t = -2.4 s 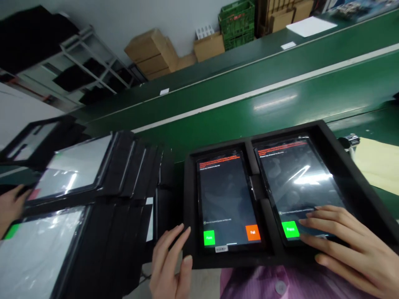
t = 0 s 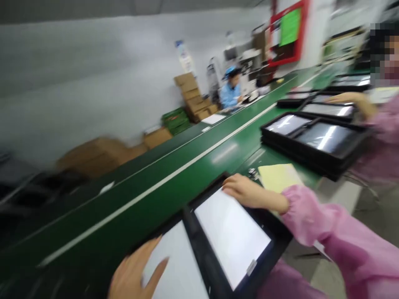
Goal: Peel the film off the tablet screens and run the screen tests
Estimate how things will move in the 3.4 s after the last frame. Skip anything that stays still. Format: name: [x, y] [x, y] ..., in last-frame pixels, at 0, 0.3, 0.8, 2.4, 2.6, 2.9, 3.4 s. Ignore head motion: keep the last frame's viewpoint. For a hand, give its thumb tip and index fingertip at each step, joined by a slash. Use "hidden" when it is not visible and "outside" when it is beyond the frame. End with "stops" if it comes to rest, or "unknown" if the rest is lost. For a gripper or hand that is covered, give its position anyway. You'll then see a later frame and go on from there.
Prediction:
black foam tray with two tablets: [201, 252] [201, 252] [201, 252] hidden hidden [302, 126] [262, 135]
right hand: [219, 193]/[220, 194] [229, 192]/[226, 192] [227, 195]/[227, 194] unknown

